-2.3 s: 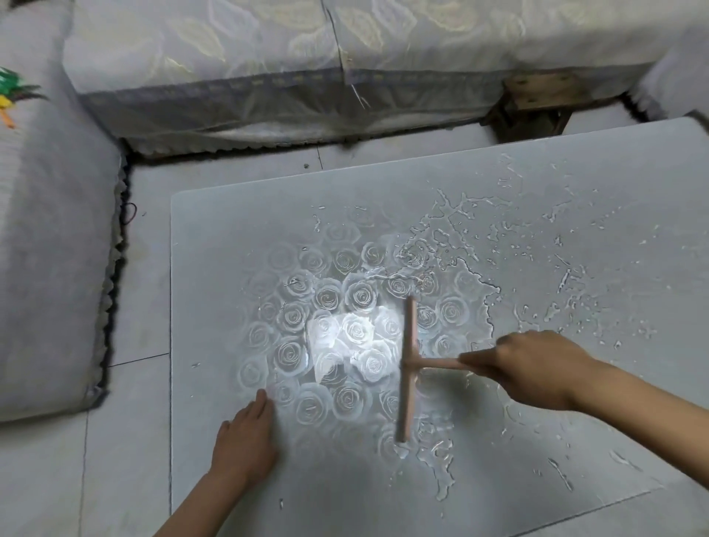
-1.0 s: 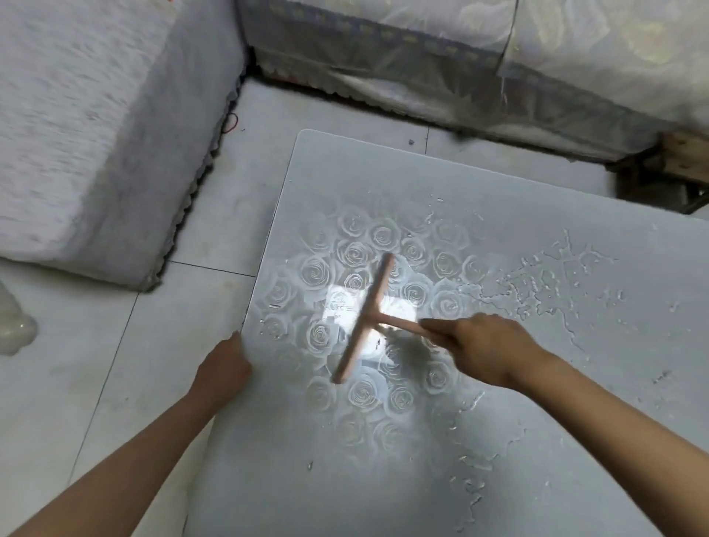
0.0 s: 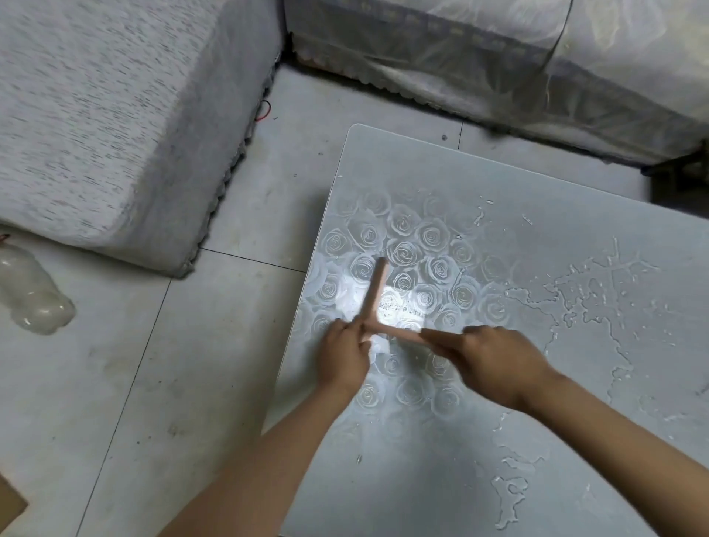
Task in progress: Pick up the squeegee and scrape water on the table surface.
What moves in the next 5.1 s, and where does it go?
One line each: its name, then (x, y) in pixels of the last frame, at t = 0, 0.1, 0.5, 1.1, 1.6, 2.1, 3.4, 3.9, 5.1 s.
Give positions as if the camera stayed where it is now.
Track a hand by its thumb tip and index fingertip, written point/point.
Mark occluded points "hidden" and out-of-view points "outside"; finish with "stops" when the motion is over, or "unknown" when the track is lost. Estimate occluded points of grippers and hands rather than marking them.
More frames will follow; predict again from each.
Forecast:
pink squeegee: (371, 326) (410, 330) (313, 307) (491, 334) (510, 324) (400, 409) (412, 489) (496, 459) (611, 451)
left hand: (371, 340)/(368, 321) (406, 344)/(401, 334) (299, 317)/(298, 305) (468, 347)/(466, 338) (491, 332)/(483, 329) (379, 424)/(373, 405) (273, 530)/(249, 488) (309, 516)/(282, 471) (441, 513)/(416, 471)
right hand: (445, 344)/(421, 322) (477, 347)/(455, 328) (373, 334)/(357, 331) (579, 365)/(547, 344) (595, 367)/(567, 350) (484, 426)/(447, 406) (486, 500)/(426, 480) (592, 478)/(539, 446) (703, 472)/(648, 441)

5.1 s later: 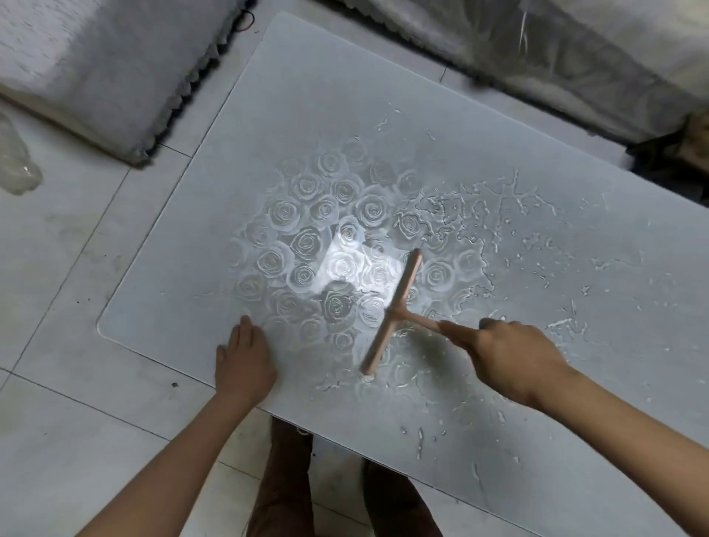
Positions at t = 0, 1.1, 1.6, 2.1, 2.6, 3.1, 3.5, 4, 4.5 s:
pink squeegee: (398, 312) (280, 383) (268, 353) (396, 227) (409, 82) (419, 69) (430, 104) (425, 60) (511, 72)
left hand: (262, 356)/(256, 324) (246, 430)/(232, 391) (244, 417)/(241, 394) (285, 337)/(279, 306) (330, 188)/(333, 154) (328, 157)/(328, 139) (321, 163)/(325, 138) (321, 161)/(326, 138) (334, 163)/(326, 149)
right hand: (466, 337)/(432, 308) (361, 383)/(323, 368) (332, 368)/(310, 349) (453, 256)/(434, 246) (432, 103)/(422, 102) (442, 75)/(434, 90) (464, 129)/(463, 144) (449, 66)/(437, 74) (525, 77)/(530, 110)

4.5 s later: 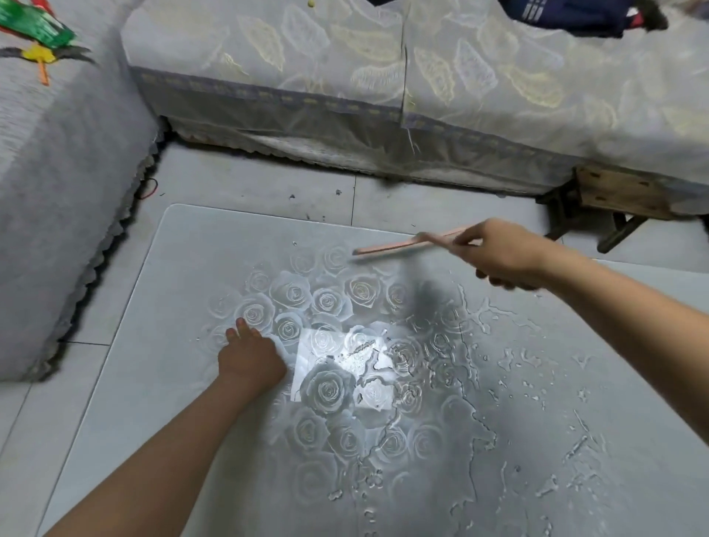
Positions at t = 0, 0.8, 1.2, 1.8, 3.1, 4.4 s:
pink squeegee: (424, 237) (490, 309) (512, 268) (453, 285) (255, 305) (246, 356)
left hand: (269, 351)/(255, 331) (342, 350)/(343, 322) (341, 347)/(339, 317) (329, 345)/(340, 313) (167, 408)/(164, 367) (170, 404)/(165, 366)
right hand: (441, 244)/(457, 265) (513, 353)/(504, 350) (532, 297)/(516, 284) (477, 317)/(459, 304) (293, 299)/(306, 303) (249, 338)/(270, 344)

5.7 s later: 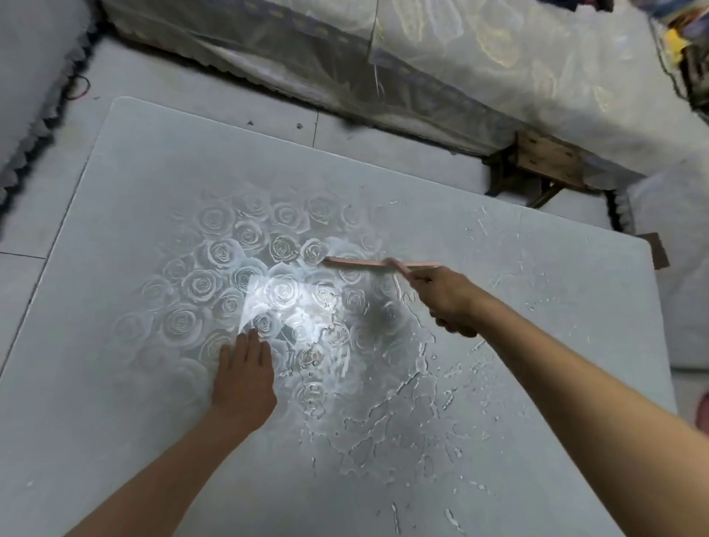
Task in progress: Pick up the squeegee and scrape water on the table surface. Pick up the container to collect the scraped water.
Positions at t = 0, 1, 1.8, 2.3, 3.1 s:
pink squeegee: (393, 264) (427, 367) outside hidden hidden
left hand: (261, 376)/(261, 333) (270, 390)/(273, 347) outside outside outside
right hand: (419, 275)/(409, 271) (461, 407)/(436, 390) outside outside unknown

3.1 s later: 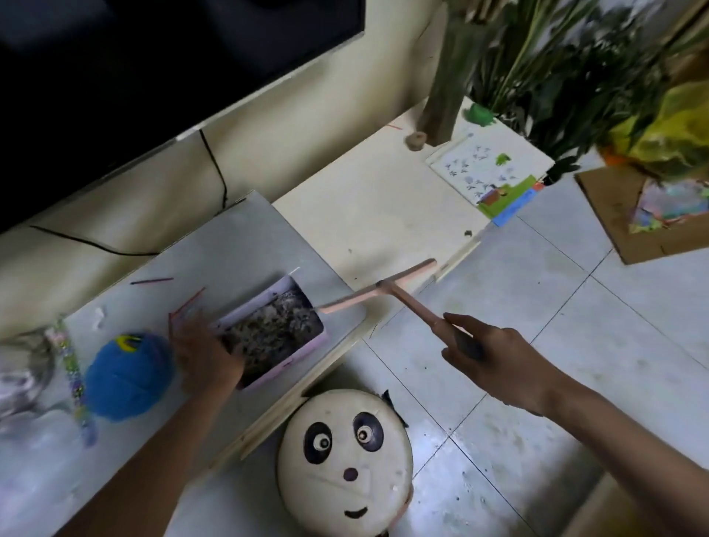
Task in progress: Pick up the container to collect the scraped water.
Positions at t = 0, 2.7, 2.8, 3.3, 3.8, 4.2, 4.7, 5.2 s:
pink squeegee: (388, 287) outside outside outside outside outside outside outside
pink rectangular tin with debris: (269, 333) outside outside outside outside outside outside outside
left hand: (240, 342)/(207, 311) outside outside outside outside outside outside outside
right hand: (449, 347)/(442, 325) outside outside outside outside outside outside outside

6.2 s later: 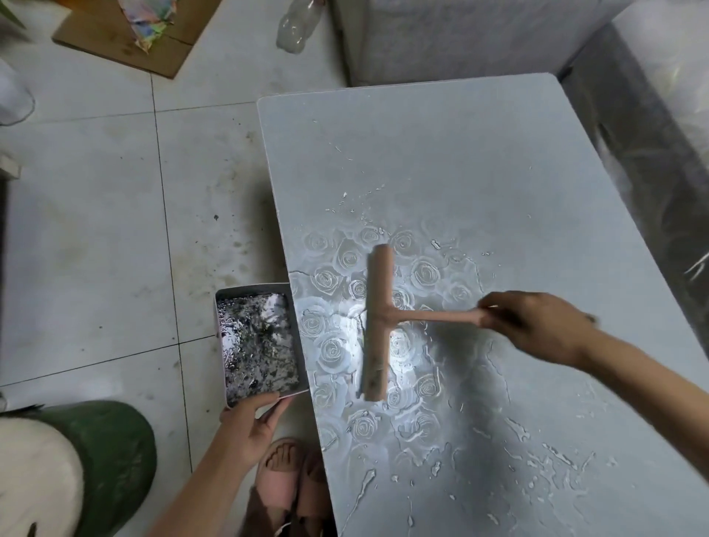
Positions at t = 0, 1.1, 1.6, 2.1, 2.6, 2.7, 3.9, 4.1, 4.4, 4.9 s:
pink squeegee: (385, 317) (314, 298) (330, 287) (420, 279) (406, 256) (373, 270) (308, 245) (285, 253) (396, 216) (349, 213)
pink rectangular tin with debris: (259, 344) (257, 327) (258, 325) (255, 312) (251, 292) (252, 292) (250, 281) (249, 281) (249, 278) (246, 247)
left hand: (281, 395)/(278, 385) (278, 376)/(266, 364) (278, 378)/(268, 367) (274, 364)/(275, 351) (270, 340)/(267, 325) (271, 339)/(266, 323) (272, 328)/(261, 315) (272, 330)/(261, 317) (269, 324)/(256, 313) (264, 291)/(259, 279)
right hand: (479, 314)/(476, 309) (400, 274)/(394, 274) (433, 276)/(424, 271) (509, 282)/(499, 279) (480, 246)/(472, 248) (458, 254)/(445, 246) (386, 222)/(381, 223) (359, 226)/(350, 222) (484, 210)/(475, 214) (429, 191)/(417, 188)

